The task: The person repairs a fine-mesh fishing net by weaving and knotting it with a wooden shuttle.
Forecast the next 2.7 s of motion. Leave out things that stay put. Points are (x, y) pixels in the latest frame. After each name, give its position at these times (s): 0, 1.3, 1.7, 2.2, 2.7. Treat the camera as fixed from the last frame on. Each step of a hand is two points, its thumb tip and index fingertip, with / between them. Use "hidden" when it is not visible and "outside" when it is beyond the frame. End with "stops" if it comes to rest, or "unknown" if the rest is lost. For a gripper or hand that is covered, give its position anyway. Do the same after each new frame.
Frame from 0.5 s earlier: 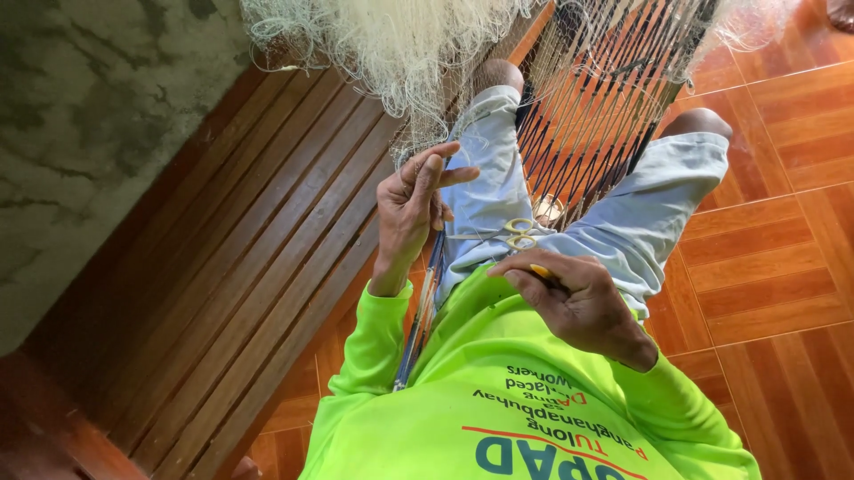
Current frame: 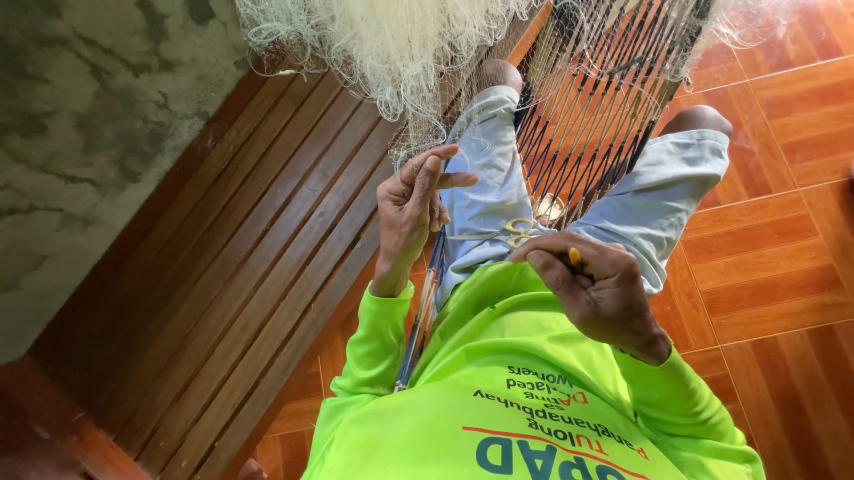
yellow wooden netting shuttle: (576, 260) (603, 192) (568, 216) (488, 228) (521, 180)
left hand: (428, 164)/(449, 146) (420, 170)/(451, 150) (436, 173)/(464, 149) (463, 197)/(468, 156) (442, 176)/(451, 149)
right hand: (535, 258)/(517, 257) (563, 198)/(546, 197) (533, 217)/(514, 210) (480, 235)/(456, 224) (497, 192)/(500, 152)

